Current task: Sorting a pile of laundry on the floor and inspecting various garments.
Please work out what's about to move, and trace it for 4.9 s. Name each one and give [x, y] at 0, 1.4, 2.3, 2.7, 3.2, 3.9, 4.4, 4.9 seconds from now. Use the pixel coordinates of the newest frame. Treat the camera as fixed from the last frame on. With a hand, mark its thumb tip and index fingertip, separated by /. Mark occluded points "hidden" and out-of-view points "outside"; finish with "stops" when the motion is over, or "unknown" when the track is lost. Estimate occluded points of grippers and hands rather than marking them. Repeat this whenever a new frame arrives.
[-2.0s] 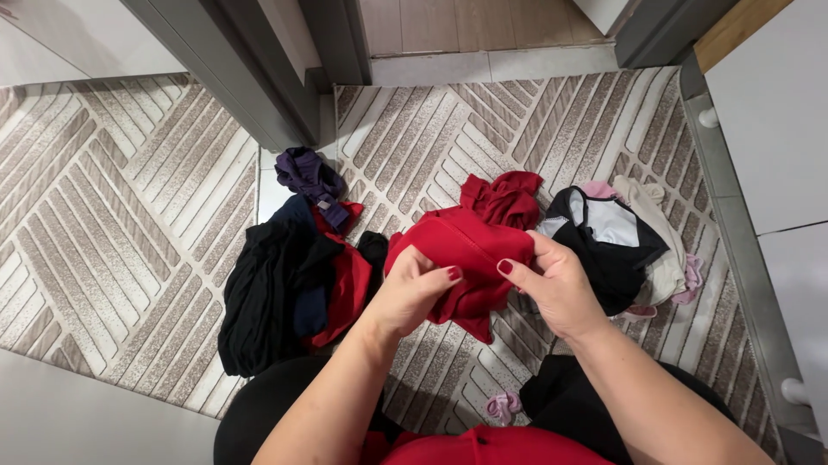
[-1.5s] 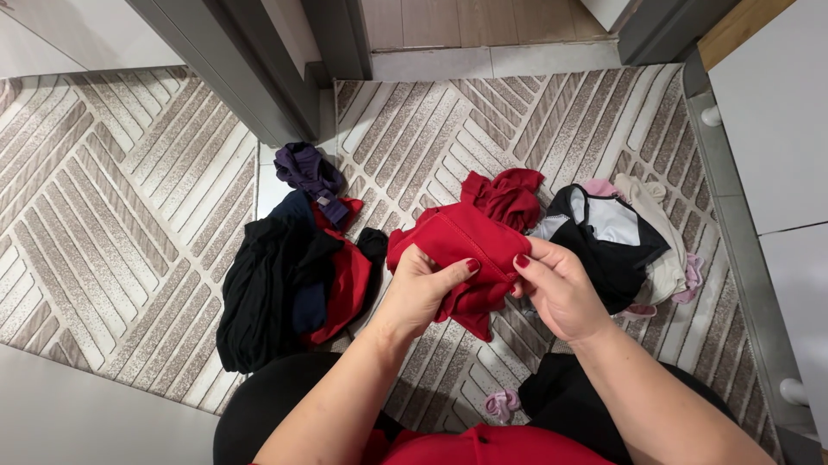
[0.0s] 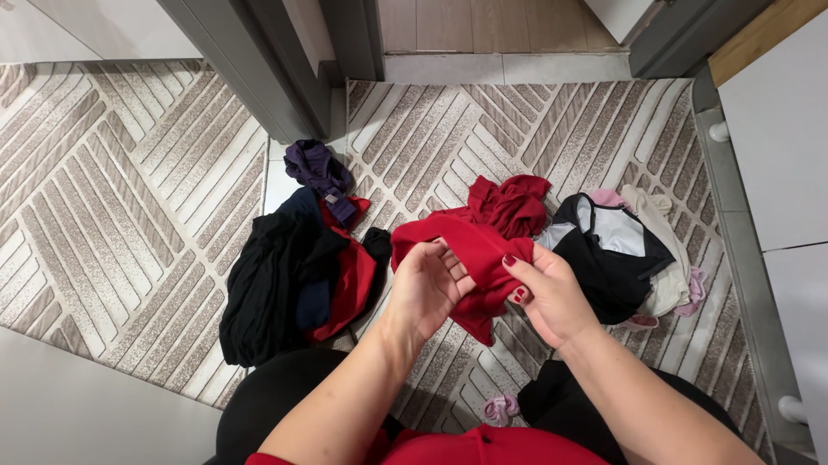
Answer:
red garment with gray inner facing: [474, 261] [469, 268] [440, 260] [431, 266] [429, 265] [468, 254] [445, 253] [438, 247]
left hand: [441, 241]/[463, 237] [453, 263]/[444, 260] [374, 214]/[388, 174] [358, 209]/[373, 165] [399, 213]/[378, 161] [430, 233]/[457, 197] [456, 244]/[492, 227] [481, 261]/[493, 255]
right hand: [512, 259]/[500, 248] [510, 264]/[495, 259] [465, 340]/[461, 339] [471, 365]/[495, 356] [475, 343]/[502, 338] [501, 258]/[496, 247] [500, 262]/[501, 252] [498, 265]/[502, 247]

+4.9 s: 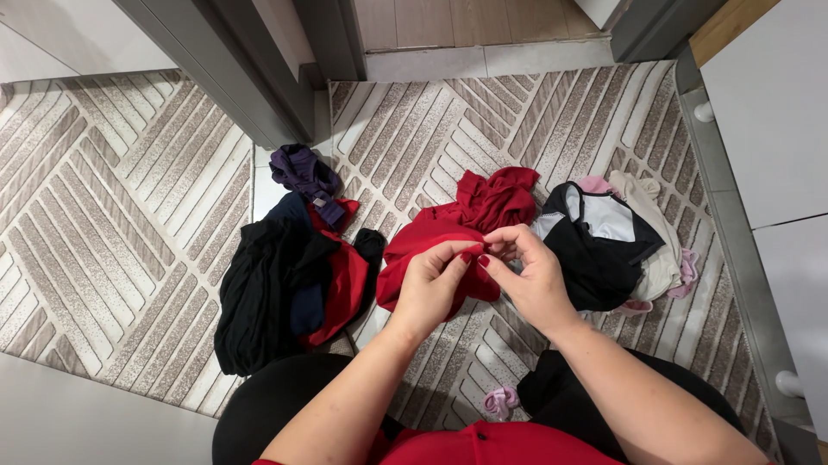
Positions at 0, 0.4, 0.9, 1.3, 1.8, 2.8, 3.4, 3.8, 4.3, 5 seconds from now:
red garment with gray inner facing: [424, 245] [422, 252] [429, 259] [424, 259] [424, 261] [472, 275] [469, 288] [471, 285] [470, 282] [451, 264]
left hand: [468, 257]/[480, 250] [473, 266]/[473, 233] [476, 296]/[463, 219] [468, 293]/[466, 223] [477, 299]/[465, 228] [470, 275]/[457, 219] [453, 261]/[443, 253] [451, 254]/[458, 250] [433, 262]/[437, 241] [383, 240]/[380, 245]
right hand: [485, 260]/[488, 242] [485, 261]/[481, 247] [494, 249]/[497, 244] [480, 263]/[483, 244] [480, 285]/[474, 234] [506, 257]/[483, 252] [498, 285]/[507, 250] [519, 267]/[514, 247] [541, 258]/[529, 255] [544, 247]/[546, 246]

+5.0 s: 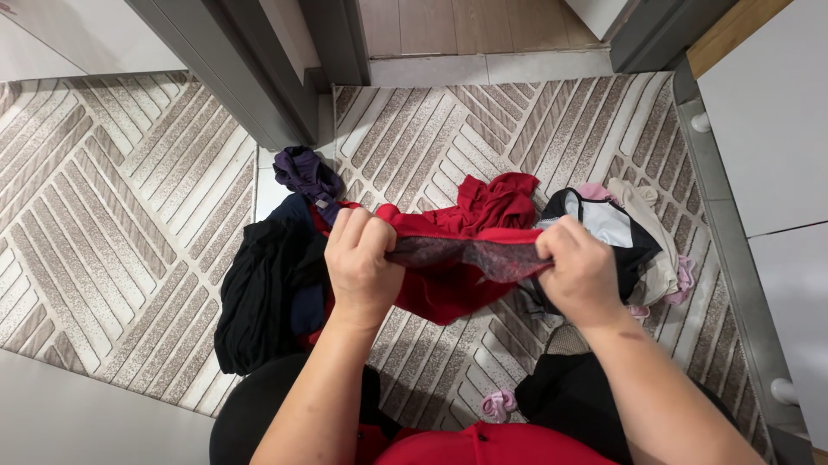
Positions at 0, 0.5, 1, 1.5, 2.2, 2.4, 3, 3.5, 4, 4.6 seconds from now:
red garment with gray inner facing: [453, 265] [453, 252] [453, 243] [454, 247] [455, 256] [455, 257] [461, 243] stops
left hand: [386, 240]/[383, 244] [340, 226]/[337, 224] [333, 206]/[315, 224] [345, 210]/[331, 213] [360, 220]/[369, 214] [354, 205]/[366, 207] [334, 207]/[358, 205] [356, 223]/[375, 219] [353, 210]/[372, 196] [343, 205]/[367, 206]
right hand: [544, 249]/[546, 249] [602, 209]/[619, 225] [664, 191]/[680, 206] [651, 186]/[668, 185] [633, 189]/[610, 185] [620, 189]/[593, 182] [602, 188]/[587, 187] [568, 207]/[555, 210] [608, 183]/[592, 181] [612, 182]/[597, 181]

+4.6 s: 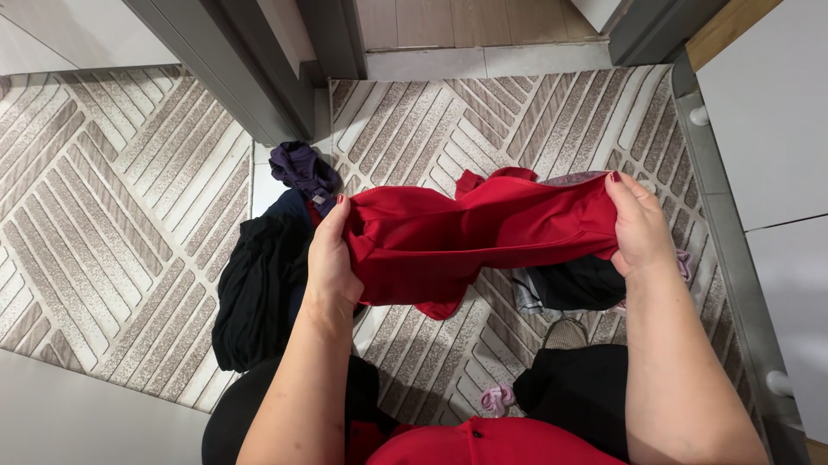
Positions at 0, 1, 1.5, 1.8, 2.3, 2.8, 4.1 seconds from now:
red garment with gray inner facing: [461, 240] [458, 246] [460, 271] [461, 267] [467, 276] [466, 282] [454, 275]
left hand: [342, 200]/[366, 201] [352, 204]/[365, 207] [433, 257]/[401, 249] [424, 271]/[423, 259] [438, 265]/[447, 263] [449, 272]/[455, 270] [429, 243]/[420, 240]
right hand: [613, 177]/[599, 176] [605, 179]/[597, 183] [523, 245]/[527, 247] [533, 245]/[522, 242] [507, 262]/[492, 254] [497, 261]/[475, 247] [497, 247]/[483, 233]

